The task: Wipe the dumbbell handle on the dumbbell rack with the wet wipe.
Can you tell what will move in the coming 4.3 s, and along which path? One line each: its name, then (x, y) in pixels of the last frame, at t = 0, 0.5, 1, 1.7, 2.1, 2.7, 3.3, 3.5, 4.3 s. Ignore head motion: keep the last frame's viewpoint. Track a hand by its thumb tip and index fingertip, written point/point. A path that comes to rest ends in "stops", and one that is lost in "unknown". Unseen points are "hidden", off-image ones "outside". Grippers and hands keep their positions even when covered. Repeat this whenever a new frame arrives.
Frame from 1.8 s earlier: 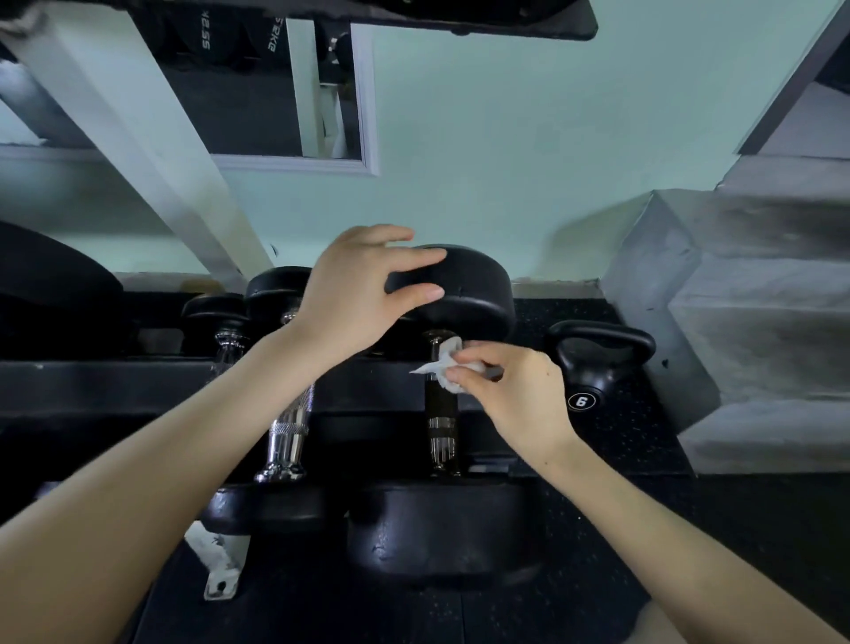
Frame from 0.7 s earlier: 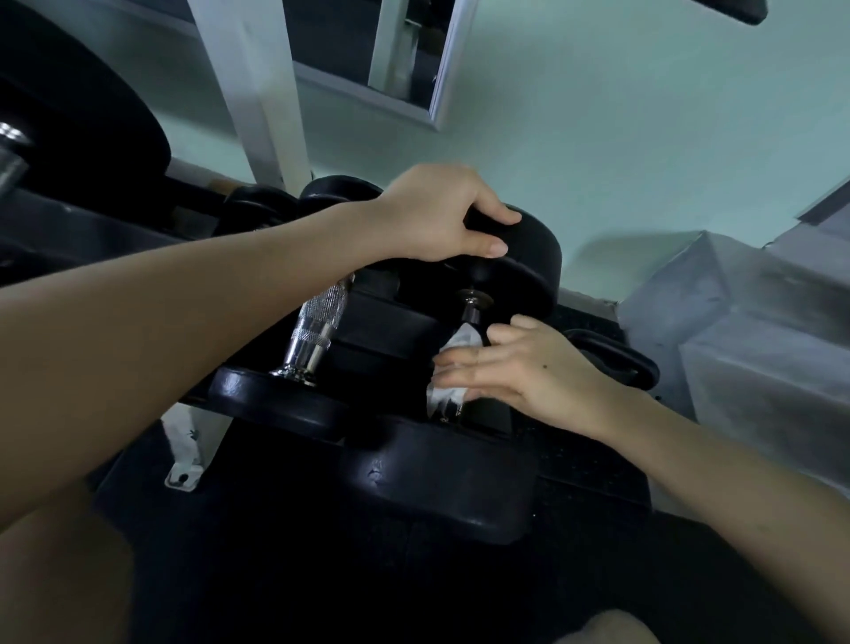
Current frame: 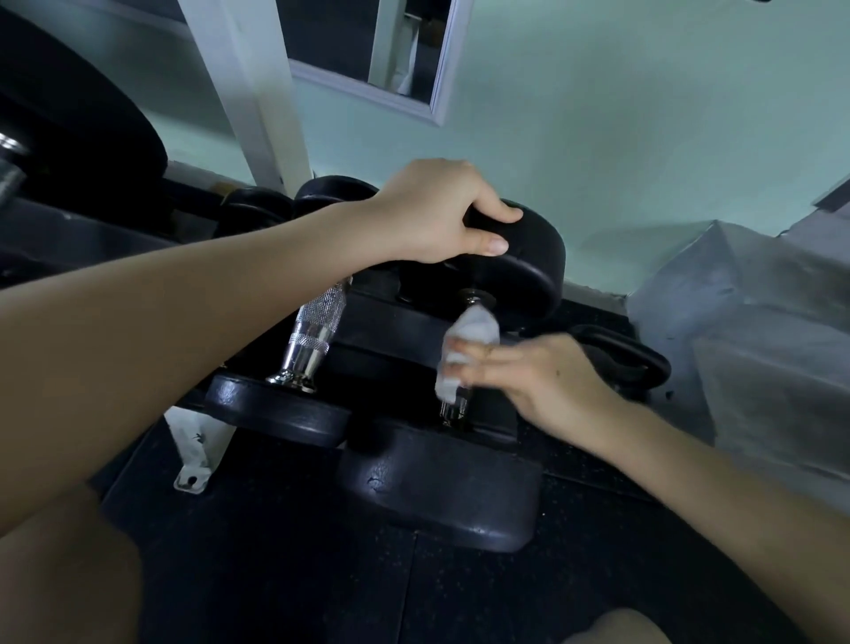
white wet wipe: (465, 345) (469, 341) (439, 360) (494, 320) (476, 350) (467, 348) (464, 337) (456, 352) (467, 360)
left hand: (503, 238)/(519, 203) (506, 239)/(522, 205) (508, 235)/(523, 201) (506, 237)/(524, 205) (503, 239)/(521, 205) (493, 254)/(511, 226) (494, 248)/(515, 225) (493, 249)/(518, 223) (430, 357)/(447, 351)
right hand: (488, 364)/(441, 364) (485, 347)/(458, 344) (471, 401)/(436, 388) (534, 344)/(492, 317) (474, 349)/(467, 327) (470, 343)/(463, 336) (450, 335)/(449, 320) (444, 346)/(441, 344) (449, 355)/(441, 358)

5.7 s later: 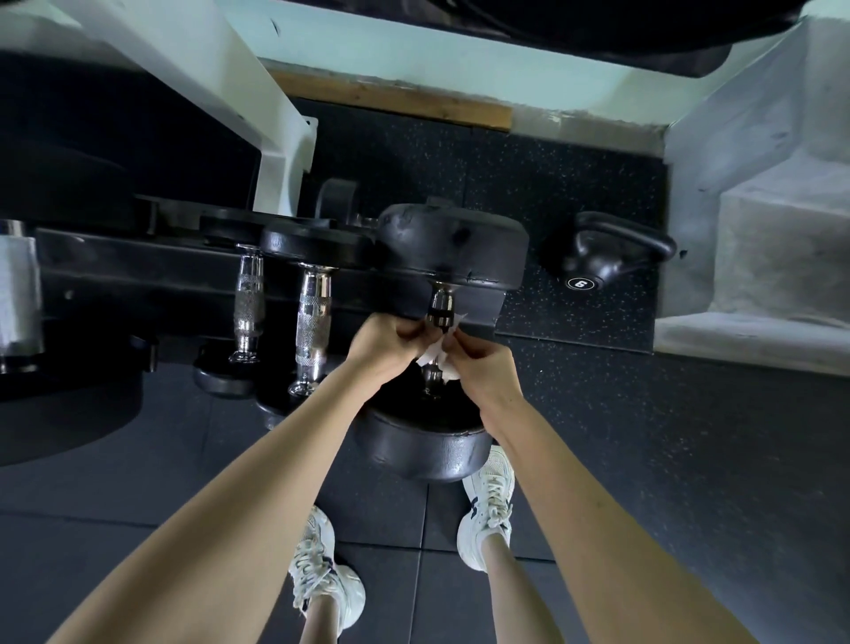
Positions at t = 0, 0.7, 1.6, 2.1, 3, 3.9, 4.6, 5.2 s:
white wet wipe: (438, 351) (455, 377) (307, 300) (310, 324) (311, 339) (308, 284) (308, 331) (304, 319)
left hand: (437, 329)/(433, 335) (413, 369)/(407, 345) (239, 320)/(251, 318) (300, 307)/(300, 307) (306, 335)/(316, 337) (302, 292)/(310, 286) (314, 350)/(312, 333) (278, 327)/(295, 312)
right hand: (442, 335)/(437, 331) (448, 371)/(443, 366) (316, 297)/(335, 305) (313, 348)/(324, 315) (324, 343)/(319, 335) (318, 303)/(316, 291) (321, 348)/(326, 323) (290, 327)/(322, 307)

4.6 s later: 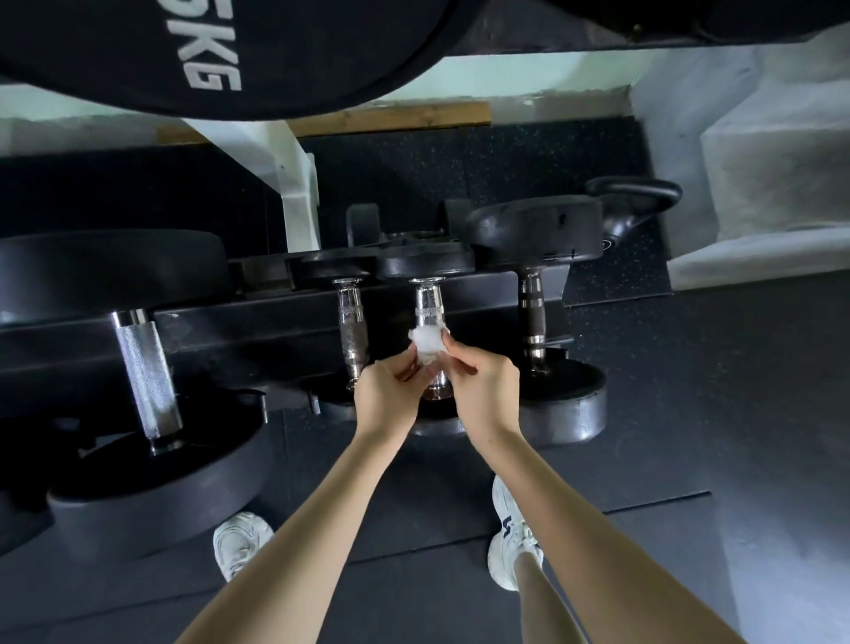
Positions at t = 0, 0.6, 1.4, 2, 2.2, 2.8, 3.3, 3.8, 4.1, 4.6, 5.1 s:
white wet wipe: (426, 341) (424, 331) (430, 307) (436, 305) (443, 365) (444, 333) (437, 331) (437, 314) (427, 320) (426, 335) (432, 302)
left hand: (441, 356)/(425, 343) (403, 344)/(411, 328) (381, 292)/(376, 282) (405, 257)/(379, 252) (407, 255)/(379, 253) (410, 254)/(399, 258) (435, 242)/(405, 265) (405, 228)/(396, 243) (406, 230)/(395, 264) (440, 234)/(387, 246) (438, 233)/(389, 248)
right hand: (444, 353)/(440, 330) (417, 341)/(436, 316) (430, 310)/(427, 300) (446, 323)/(429, 318) (467, 390)/(452, 396) (447, 336)/(438, 325) (416, 334)/(437, 299) (418, 320)/(444, 281) (422, 322)/(447, 285) (439, 320)/(456, 285) (428, 313)/(441, 283)

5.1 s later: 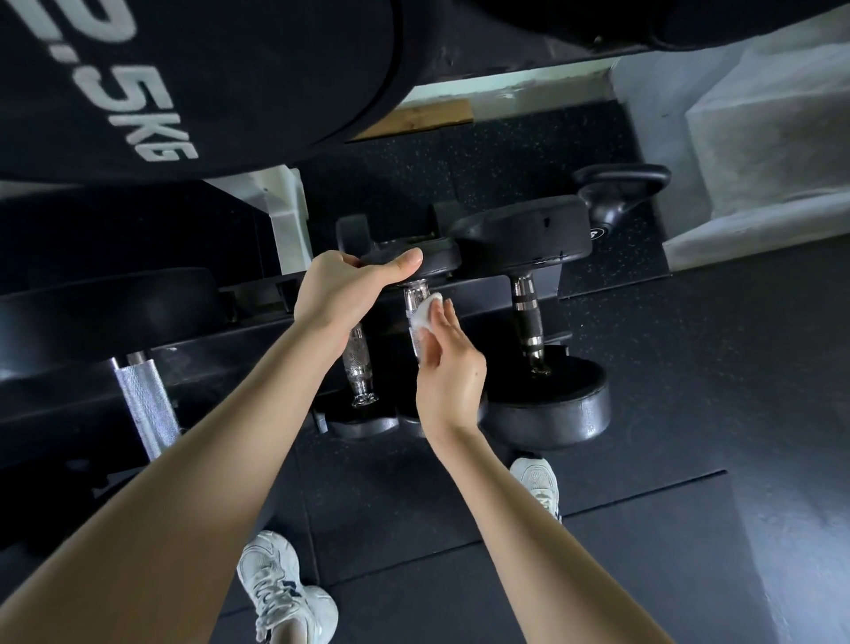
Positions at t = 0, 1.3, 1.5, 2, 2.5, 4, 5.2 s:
white wet wipe: (425, 315) (408, 339) (425, 374) (349, 344) (341, 350) (335, 334) (334, 366)
left hand: (423, 248)/(377, 266) (352, 229)/(338, 266) (300, 273)/(300, 299) (236, 339)/(255, 314) (260, 305)/(276, 276) (282, 277)/(299, 290) (317, 277)/(294, 296)
right hand: (422, 327)/(432, 295) (441, 345)/(409, 330) (445, 376)/(415, 384) (349, 328)/(340, 318) (360, 361)/(338, 364) (328, 339)/(329, 350) (350, 378)/(327, 346)

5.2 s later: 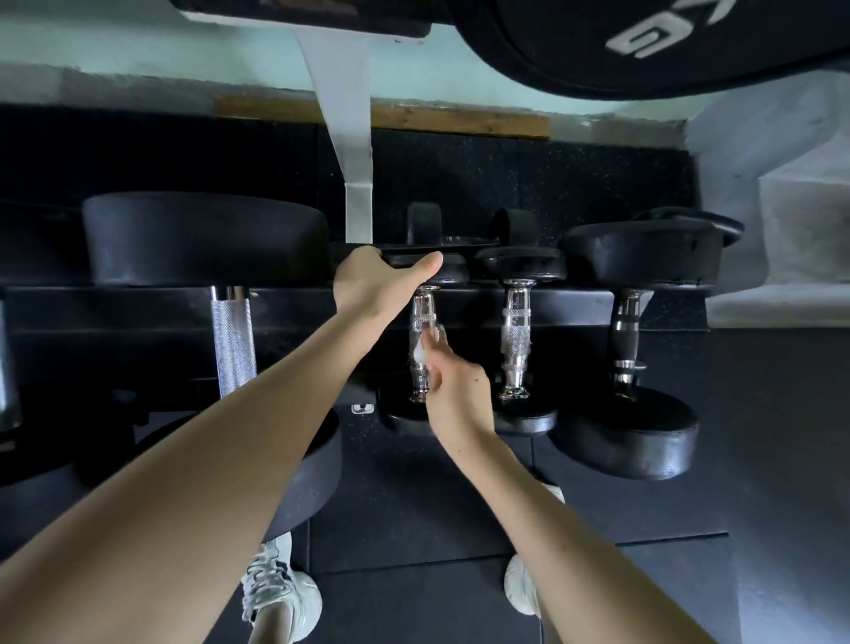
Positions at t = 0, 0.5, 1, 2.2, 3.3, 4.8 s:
white wet wipe: (424, 347) (421, 363) (442, 339) (429, 367) (253, 353) (234, 386)
left hand: (442, 250)/(398, 266) (407, 266)/(379, 243) (412, 286)/(406, 241) (372, 288)/(429, 243) (146, 220)/(121, 183) (223, 360)/(209, 363)
right hand: (439, 362)/(420, 324) (436, 384)/(411, 369) (450, 337)/(437, 324) (450, 364)/(439, 350) (238, 366)/(244, 360) (236, 363)/(249, 368)

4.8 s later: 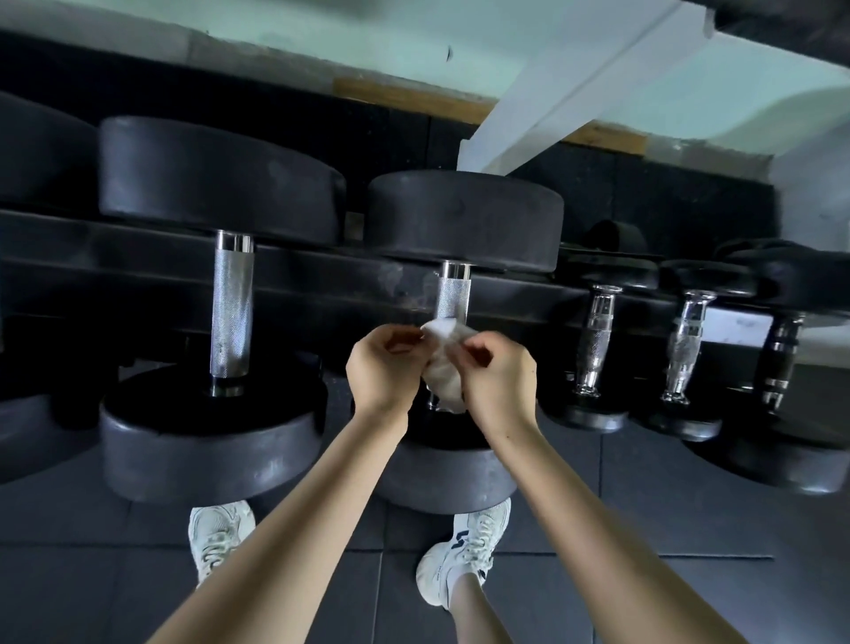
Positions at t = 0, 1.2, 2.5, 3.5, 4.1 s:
white wet wipe: (445, 361) (446, 307) (449, 385) (469, 308) (451, 353)
left hand: (433, 335)/(426, 337) (461, 303)/(446, 293) (459, 348)/(474, 356) (486, 242)/(506, 197) (489, 236)/(505, 213)
right hand: (450, 340)/(456, 346) (449, 311)/(451, 305) (437, 379)/(446, 319) (462, 321)/(470, 285) (435, 364)/(448, 346)

